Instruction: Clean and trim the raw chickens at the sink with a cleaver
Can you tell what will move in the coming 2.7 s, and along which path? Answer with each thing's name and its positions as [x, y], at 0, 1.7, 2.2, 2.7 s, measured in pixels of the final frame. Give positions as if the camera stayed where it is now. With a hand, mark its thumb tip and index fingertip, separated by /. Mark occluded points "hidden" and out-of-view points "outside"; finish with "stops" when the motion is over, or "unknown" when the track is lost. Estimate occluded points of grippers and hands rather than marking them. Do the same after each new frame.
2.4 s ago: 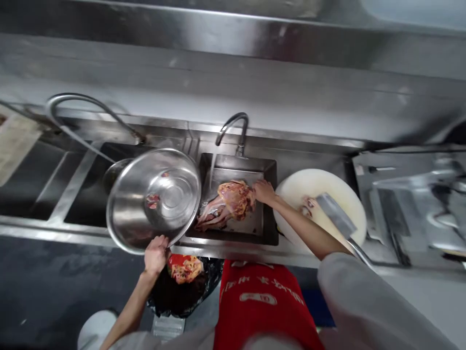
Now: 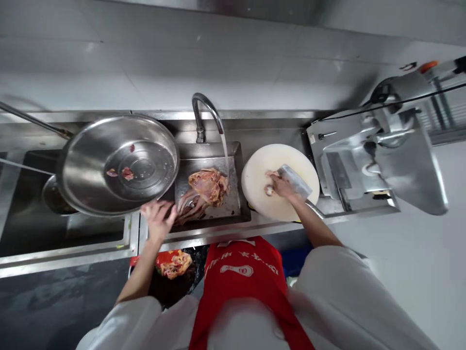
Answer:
steel cleaver: [296, 183] [292, 181] [253, 171] hidden
small raw chicken piece: hidden [268, 177] [251, 191] [244, 189]
left hand: [176, 206]/[174, 205] [270, 178]/[267, 183] [259, 188]/[257, 191] [253, 185]/[253, 191]

